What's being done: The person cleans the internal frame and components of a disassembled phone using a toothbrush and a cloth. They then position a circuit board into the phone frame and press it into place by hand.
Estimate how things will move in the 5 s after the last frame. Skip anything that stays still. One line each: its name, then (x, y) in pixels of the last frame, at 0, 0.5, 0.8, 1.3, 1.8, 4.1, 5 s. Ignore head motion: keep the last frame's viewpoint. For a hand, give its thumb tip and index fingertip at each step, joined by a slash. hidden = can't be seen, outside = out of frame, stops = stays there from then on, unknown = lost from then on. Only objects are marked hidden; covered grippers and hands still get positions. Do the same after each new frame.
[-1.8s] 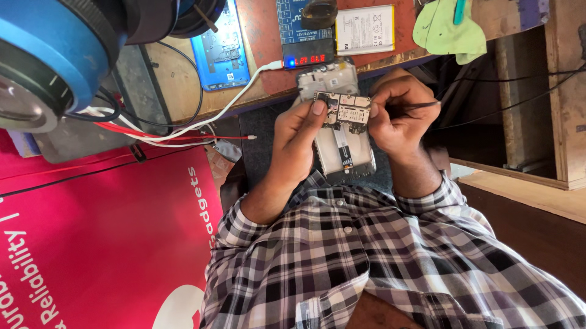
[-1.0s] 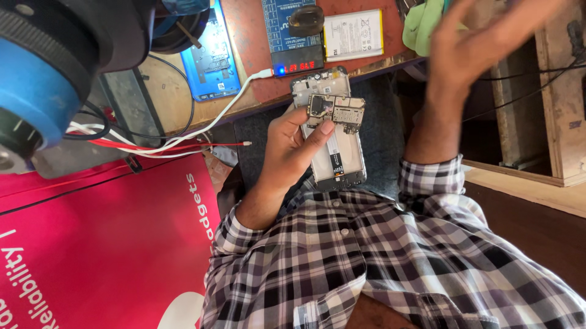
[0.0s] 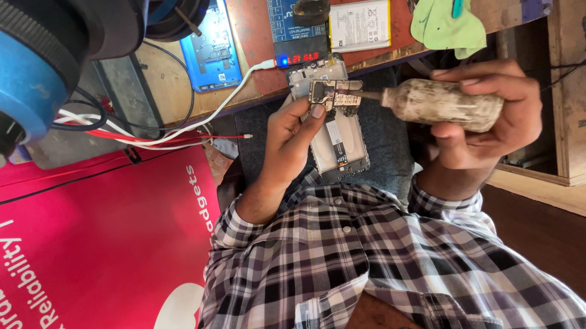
phone circuit board: (336, 94) (335, 95) (334, 95) (337, 96) (327, 87) (329, 86) (322, 88)
green toothbrush: (457, 8) (457, 8) (457, 8) (457, 8) (457, 8) hidden (433, 34)
dirty squeeze bottle with nozzle: (438, 103) (428, 106) (427, 106) (414, 104) (424, 106) hidden hidden
left hand: (319, 110)/(333, 104) (319, 110)/(331, 110) (317, 110)/(330, 108) (313, 107)/(324, 122) (300, 101)/(320, 94) (312, 103)/(325, 94) (311, 101)/(321, 92)
right hand: (438, 127)/(475, 82) (417, 132)/(457, 87) (414, 134)/(455, 89) (401, 134)/(442, 88) (414, 133)/(452, 86) outside (446, 63)/(441, 50)

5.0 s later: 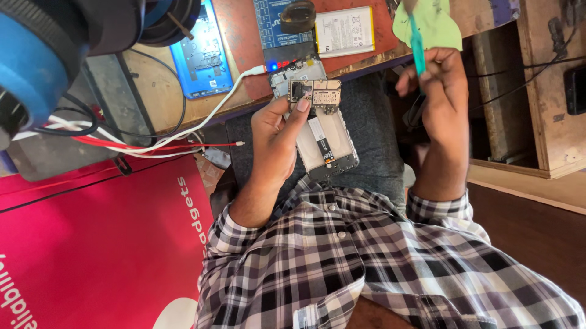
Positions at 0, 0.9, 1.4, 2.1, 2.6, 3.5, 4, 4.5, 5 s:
phone circuit board: (315, 93) (315, 97) (319, 99) (317, 98) (326, 102) (325, 102) (329, 107) (324, 105) (310, 98)
green toothbrush: (417, 41) (353, 108) (351, 109) (350, 113) (343, 112) (354, 106) (356, 106) (349, 115) (362, 111)
left hand: (305, 105)/(314, 97) (307, 107)/(315, 108) (307, 107)/(316, 107) (310, 107)/(320, 107) (312, 109)/(319, 106) (313, 113)/(322, 110) (318, 115)/(327, 110) (311, 112)/(319, 111) (299, 108)/(309, 108)
right hand: (430, 68)/(425, 56) (380, 116)/(361, 101) (380, 116)/(361, 102) (376, 115)/(359, 100) (378, 117)/(357, 104) (382, 117)/(363, 102) (382, 118)/(363, 104) stops

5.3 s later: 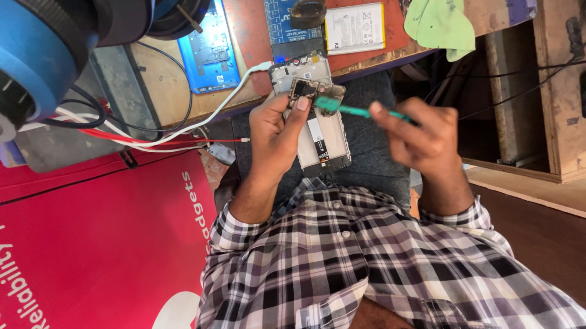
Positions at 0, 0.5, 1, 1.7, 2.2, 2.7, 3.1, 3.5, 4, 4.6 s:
phone circuit board: (317, 94) (323, 99) (315, 93) (288, 93) (305, 104) (303, 94) (304, 93) (305, 92) (324, 104) (323, 104)
silver phone frame: (311, 114) (315, 116) (307, 114) (287, 112) (301, 120) (299, 116) (299, 115) (301, 114) (311, 118) (309, 118)
green toothbrush: (361, 111) (369, 101) (358, 114) (357, 115) (344, 109) (347, 116) (354, 112) (355, 108) (346, 106) (352, 103)
left hand: (305, 103)/(315, 105) (312, 105)/(321, 102) (303, 100)/(312, 100) (287, 101)/(288, 94) (304, 108)/(306, 100) (288, 100)/(302, 102) (292, 100)/(303, 100) (291, 101)/(304, 106) (323, 112)/(324, 103) (321, 113)/(322, 104)
right hand: (393, 111)/(376, 99) (396, 113)/(380, 97) (391, 118)/(373, 106) (387, 111)/(372, 98) (377, 114)/(359, 100) (377, 117)/(357, 107) (380, 116)/(363, 105) (379, 113)/(364, 100) (372, 117)/(353, 104) (377, 114)/(358, 102)

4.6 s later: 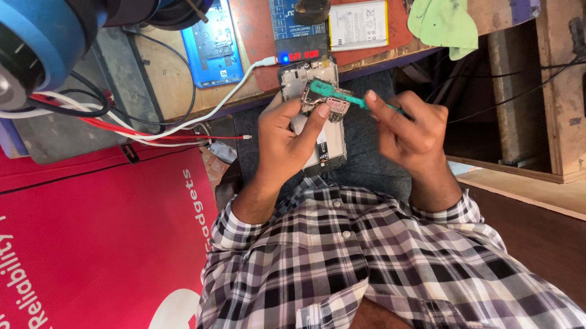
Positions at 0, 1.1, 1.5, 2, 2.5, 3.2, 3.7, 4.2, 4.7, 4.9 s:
phone circuit board: (327, 101) (313, 90) (310, 90) (320, 90) (345, 100) (308, 95) (312, 96) (308, 89) stops
silver phone frame: (313, 115) (308, 111) (305, 109) (317, 110) (337, 116) (304, 101) (309, 102) (303, 99) stops
green toothbrush: (356, 101) (358, 114) (363, 115) (422, 77) (391, 73) (362, 102) (365, 99) (364, 111) (367, 100) (366, 106)
left hand: (325, 110)/(326, 101) (307, 99)/(311, 97) (306, 99)/(310, 96) (316, 103)/(323, 94) (329, 107)/(341, 108) (304, 97)/(309, 94) (304, 99)/(310, 96) (298, 94)/(303, 88) stops
right hand: (381, 112)/(362, 99) (391, 112)/(377, 103) (393, 112)/(380, 104) (418, 107)/(426, 73) (362, 106)/(374, 91) (382, 116)/(369, 101) (382, 119)/(367, 101) (389, 122)/(370, 106) (398, 111)/(381, 93) (393, 110)/(379, 93)

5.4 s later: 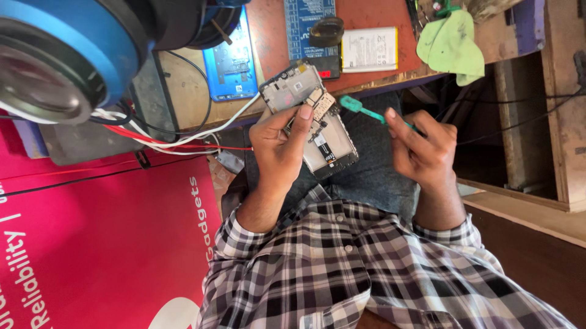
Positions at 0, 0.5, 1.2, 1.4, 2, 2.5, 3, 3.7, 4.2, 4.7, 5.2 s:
phone circuit board: (317, 107) (311, 114) (313, 119) (313, 118) (313, 120) (333, 121) (333, 119) (331, 116) (331, 113) stops
silver phone frame: (309, 119) (306, 124) (307, 129) (306, 130) (307, 133) (325, 131) (323, 129) (321, 125) stops
green toothbrush: (380, 118) (364, 125) (379, 128) (351, 148) (379, 132) (358, 137) (355, 135) (350, 141) (353, 138) (357, 137) (360, 137)
left hand: (309, 112)/(311, 107) (303, 120)/(306, 112) (306, 125)/(308, 116) (304, 125)/(309, 117) (308, 126)/(313, 117) (332, 136)/(330, 115) (332, 132)/(330, 116) (330, 135)/(327, 112) stops
right hand: (394, 127)/(383, 112) (392, 136)/(376, 120) (396, 140)/(381, 127) (389, 151)/(369, 135) (395, 139)/(385, 125) (389, 143)/(372, 130) (387, 144)/(371, 126) (379, 152)/(359, 136) (385, 148)/(364, 133) (389, 149)/(366, 133) (390, 149)/(368, 133)

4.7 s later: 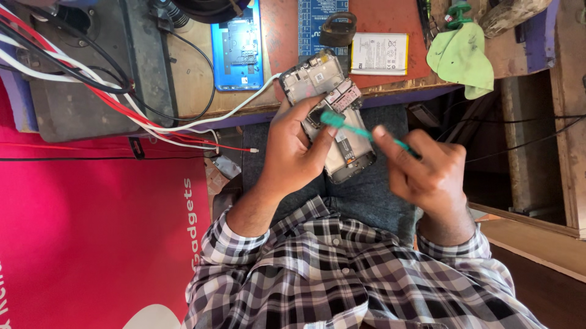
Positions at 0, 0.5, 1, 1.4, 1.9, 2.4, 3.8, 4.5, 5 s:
phone circuit board: (335, 102) (336, 102) (340, 103) (339, 103) (338, 104) (336, 102) (338, 103) (342, 102) (350, 106)
green toothbrush: (365, 133) (369, 134) (368, 135) (368, 138) (378, 132) (376, 132) (365, 139) (381, 129) (371, 132)

